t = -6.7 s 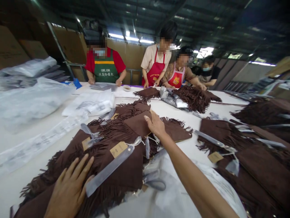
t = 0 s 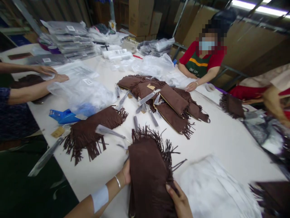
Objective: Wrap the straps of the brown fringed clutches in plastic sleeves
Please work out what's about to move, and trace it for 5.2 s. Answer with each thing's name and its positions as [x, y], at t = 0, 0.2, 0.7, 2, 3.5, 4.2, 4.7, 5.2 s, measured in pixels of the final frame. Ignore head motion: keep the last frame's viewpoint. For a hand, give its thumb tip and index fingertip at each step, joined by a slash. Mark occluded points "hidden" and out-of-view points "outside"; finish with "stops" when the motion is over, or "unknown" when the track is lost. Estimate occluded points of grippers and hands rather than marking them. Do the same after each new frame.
stack of brown fringed clutches: [150, 177] [148, 180] [148, 177] [141, 181] [140, 183] [142, 181] [143, 178] [142, 178]
left hand: [137, 156]/[145, 162] [136, 156]/[146, 161] [139, 158]/[146, 159] [110, 203]/[111, 207] [122, 187]/[122, 184] [127, 181]/[129, 186] [127, 174]/[141, 174] [125, 175]/[141, 175]
right hand: [169, 185]/[167, 180] [160, 186]/[162, 178] [146, 179]/[144, 173] [115, 197]/[115, 194] [135, 214]/[138, 200] [138, 208]/[136, 195] [143, 205]/[148, 185] [144, 203]/[149, 183]

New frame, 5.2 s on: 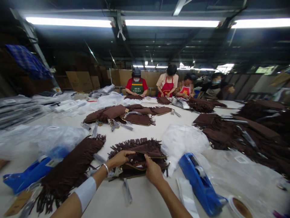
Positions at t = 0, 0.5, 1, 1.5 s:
stack of brown fringed clutches: [140, 156] [140, 157] [138, 158] [130, 136]
left hand: [127, 161]/[137, 153] [127, 177]/[140, 174] [132, 177]/[138, 166] [130, 144]/[126, 134]
right hand: [150, 168]/[145, 156] [154, 177]/[155, 176] [146, 161]/[144, 164] [131, 134]/[131, 132]

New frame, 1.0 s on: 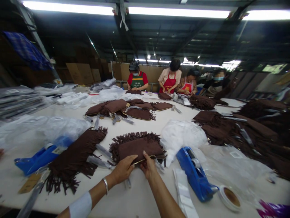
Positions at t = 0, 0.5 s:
stack of brown fringed clutches: [138, 150] [130, 129]
left hand: [132, 166]/[138, 157] [131, 135]/[127, 127]
right hand: [145, 152]/[144, 155] [132, 126]/[132, 125]

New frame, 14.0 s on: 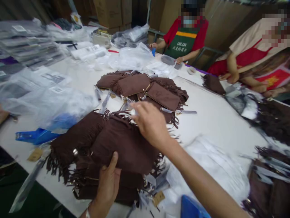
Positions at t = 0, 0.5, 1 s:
stack of brown fringed clutches: [120, 154] [129, 160] [135, 163]

